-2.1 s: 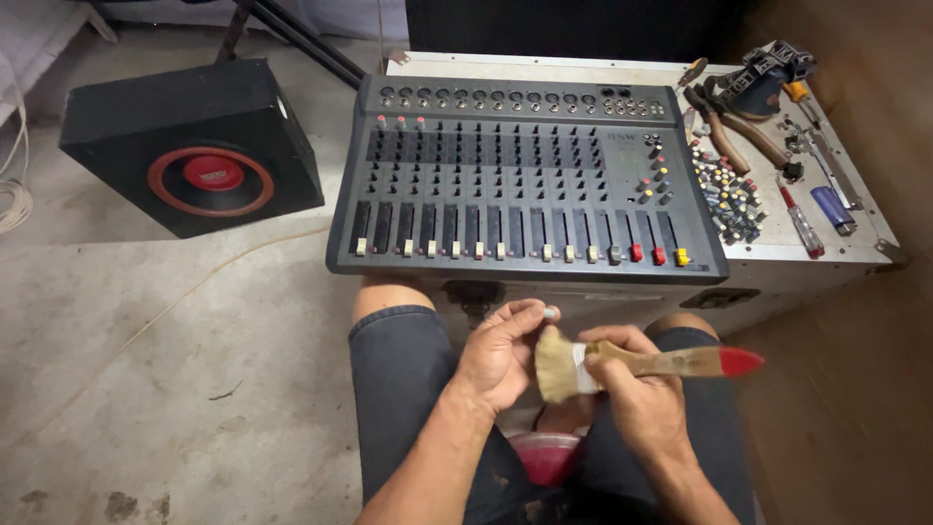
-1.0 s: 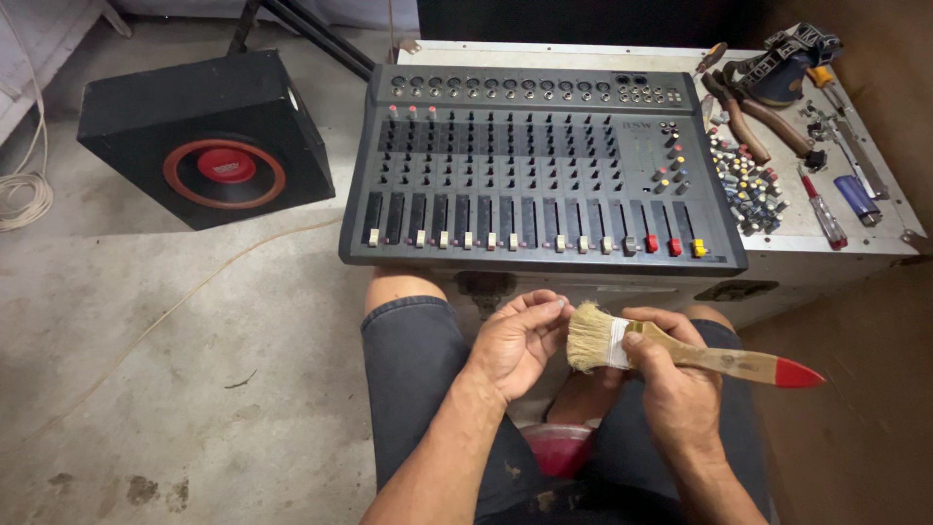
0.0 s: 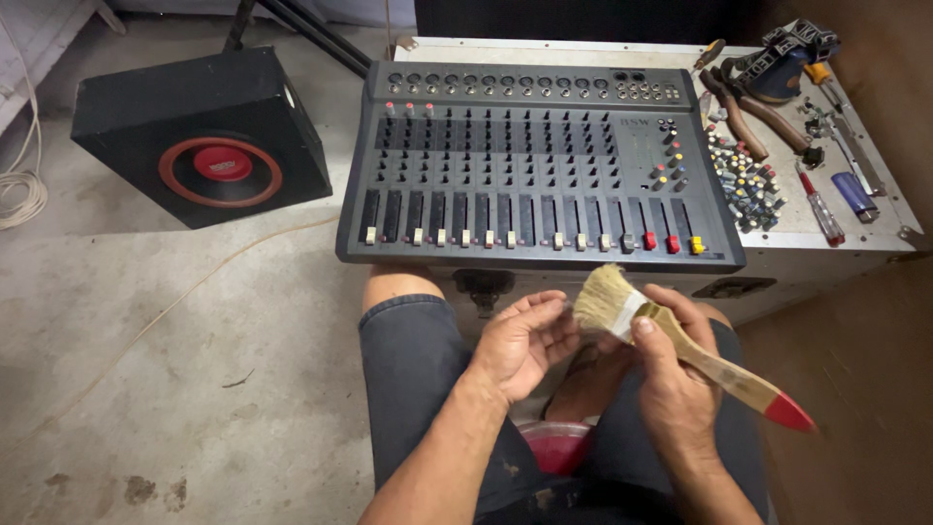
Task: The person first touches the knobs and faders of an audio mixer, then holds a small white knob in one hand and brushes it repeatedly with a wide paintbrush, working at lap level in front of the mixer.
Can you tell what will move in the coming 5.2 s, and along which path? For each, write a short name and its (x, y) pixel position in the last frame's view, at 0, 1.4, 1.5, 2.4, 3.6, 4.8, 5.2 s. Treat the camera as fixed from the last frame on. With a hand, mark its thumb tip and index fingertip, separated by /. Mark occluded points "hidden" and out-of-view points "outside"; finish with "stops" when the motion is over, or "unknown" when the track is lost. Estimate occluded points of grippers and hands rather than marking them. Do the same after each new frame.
wide wooden paintbrush with red tip: (685, 347) (673, 352) (673, 352) (672, 353) (676, 349) (661, 353) (658, 351)
left hand: (551, 304)/(556, 299) (535, 293)/(546, 291) (536, 293)/(545, 294) (547, 298)/(552, 304) stops
right hand: (644, 325)/(650, 296) (622, 335)/(617, 315) (623, 337)/(617, 315) (623, 334)/(620, 314) (631, 329)/(631, 302) (618, 336)/(615, 316) (612, 338)/(606, 320)

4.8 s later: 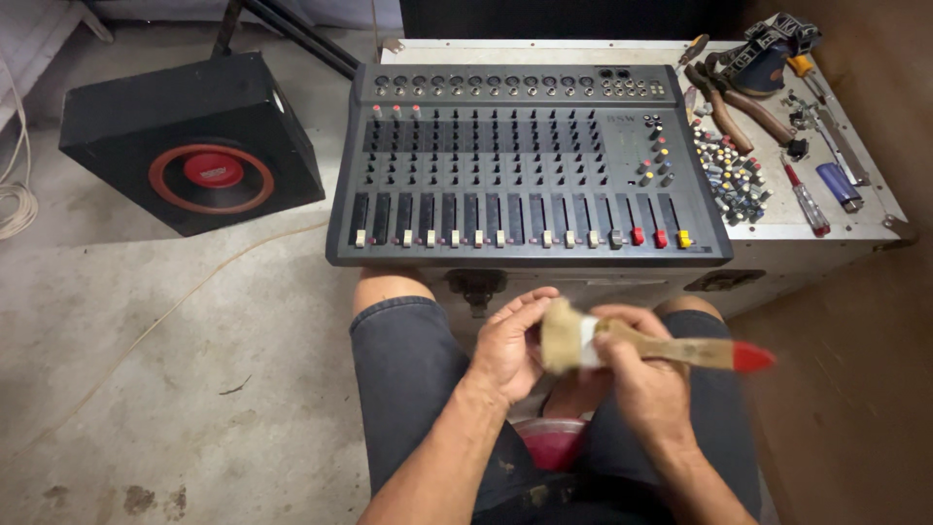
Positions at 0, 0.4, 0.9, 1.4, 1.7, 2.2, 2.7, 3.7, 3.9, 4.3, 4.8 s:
wide wooden paintbrush with red tip: (652, 347) (649, 345) (686, 341) (669, 333) (706, 330) (717, 329) (703, 327) (686, 336) (705, 332) (696, 334) (676, 334)
small white-grey knob with red core: (554, 299) (552, 300) (552, 297) (563, 306) (569, 311) (570, 313) (566, 312) (564, 307) (568, 315) (563, 305) (557, 303)
left hand: (540, 303)/(549, 294) (536, 297)/(544, 289) (533, 293)/(549, 299) (555, 309)/(579, 316) (553, 306)/(568, 314) (552, 305)/(569, 317) (548, 302)/(565, 319) (550, 304)/(564, 318) (554, 305)/(567, 319) (545, 304)/(555, 304) (544, 308)/(547, 297)
right hand: (610, 332)/(606, 312) (603, 333)/(598, 316) (641, 319)/(639, 295) (633, 323)/(621, 306) (667, 312)/(662, 294) (688, 302)/(693, 278) (664, 312)/(675, 279) (636, 323)/(648, 285) (654, 314)/(675, 284) (651, 315)/(663, 283) (630, 321)/(637, 288)

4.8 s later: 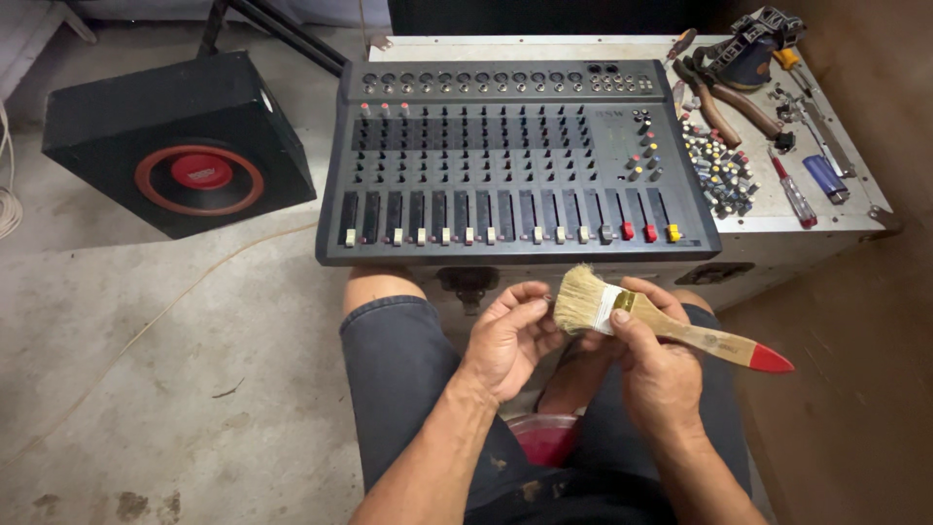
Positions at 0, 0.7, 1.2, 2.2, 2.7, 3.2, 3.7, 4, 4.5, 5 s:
right hand: (622, 315)/(628, 282) (607, 317)/(601, 293) (611, 313)/(610, 286) (638, 302)/(639, 278) (635, 306)/(634, 281) (640, 304)/(646, 280) (646, 301)/(650, 277) (638, 302)/(637, 279) (642, 299)/(640, 276) (628, 308)/(624, 287)

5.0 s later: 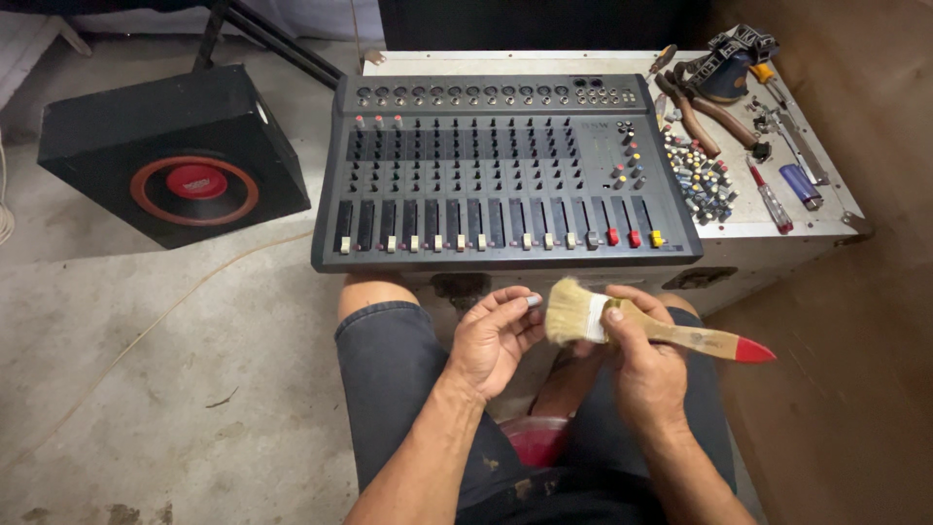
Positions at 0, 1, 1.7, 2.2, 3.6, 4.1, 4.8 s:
wide wooden paintbrush with red tip: (655, 330) (690, 327) (678, 327) (647, 335) (677, 327) (675, 329) (665, 329)
small white-grey knob with red core: (534, 300) (550, 312) (544, 303) hidden (549, 308) stops
left hand: (518, 303)/(522, 295) (534, 312)/(540, 307) (531, 309)/(538, 298) (525, 305)/(533, 301) (535, 312)/(543, 301) (531, 312)/(535, 303) (528, 308)/(535, 301)
right hand: (616, 314)/(612, 293) (655, 303)/(656, 282) (645, 304)/(642, 284) (609, 323)/(599, 299) (651, 301)/(643, 283) (647, 305)/(640, 286) (629, 313)/(635, 285)

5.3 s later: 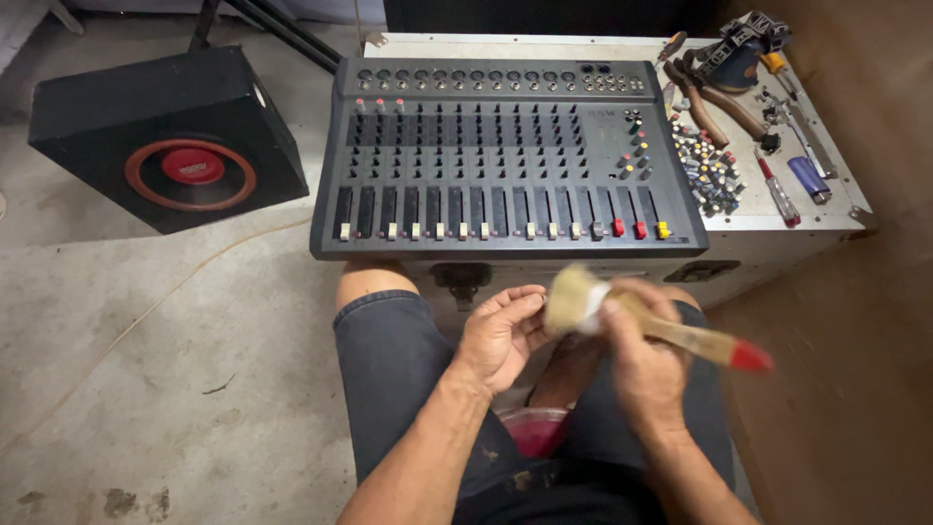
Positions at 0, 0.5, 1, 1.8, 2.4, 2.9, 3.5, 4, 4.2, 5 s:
wide wooden paintbrush with red tip: (653, 327) (662, 360) (666, 370) (657, 365) (646, 373) (647, 377) (651, 375) (654, 372) (651, 371) (628, 382)
small white-grey knob with red core: (545, 298) (540, 331) (535, 327) (543, 339) (543, 335) (537, 331) (537, 329) (539, 333) (543, 336) (535, 333)
left hand: (529, 300)/(536, 293) (520, 329)/(529, 321) (521, 332)/(527, 322) (527, 339)/(532, 330) (529, 335)/(532, 327) (520, 331)/(526, 324) (522, 335)/(529, 323) (525, 336)/(526, 323) (531, 337)/(532, 325) (523, 335)/(522, 329)
right hand: (612, 309)/(613, 291) (632, 345)/(634, 311) (633, 361)/(629, 325) (622, 357)/(628, 322) (605, 370)/(607, 333) (606, 375)/(601, 340) (610, 371)/(605, 336) (614, 364)/(612, 330) (613, 363)/(616, 329) (585, 383)/(578, 351)

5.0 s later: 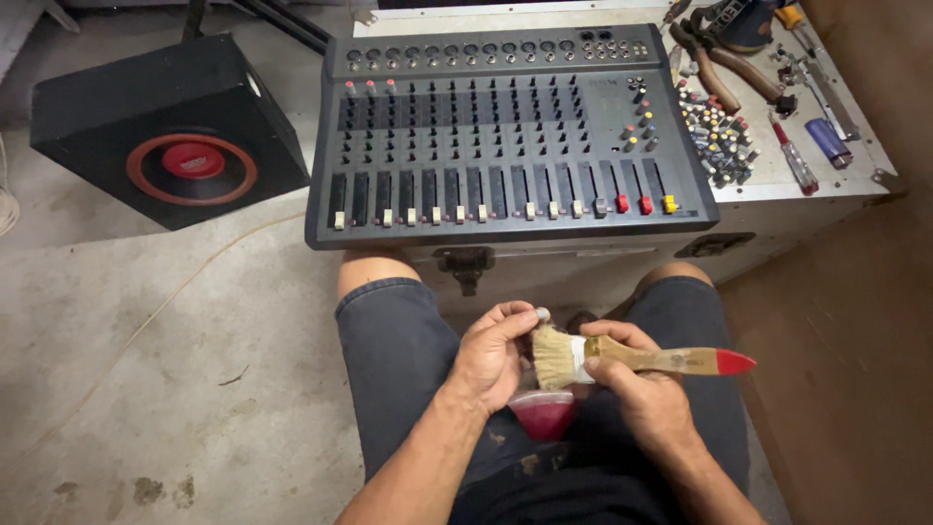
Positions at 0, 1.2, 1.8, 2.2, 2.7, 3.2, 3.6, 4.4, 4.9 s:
wide wooden paintbrush with red tip: (639, 360) (650, 357) (654, 353) (664, 351) (657, 354) (657, 354) (664, 351) (641, 361) (657, 357)
right hand: (594, 362)/(586, 330) (602, 356)/(597, 325) (610, 345)/(613, 311) (617, 343)/(618, 312) (609, 351)/(606, 322) (610, 348)/(605, 319) (621, 337)/(625, 305) (596, 359)/(590, 332) (606, 351)/(602, 325)

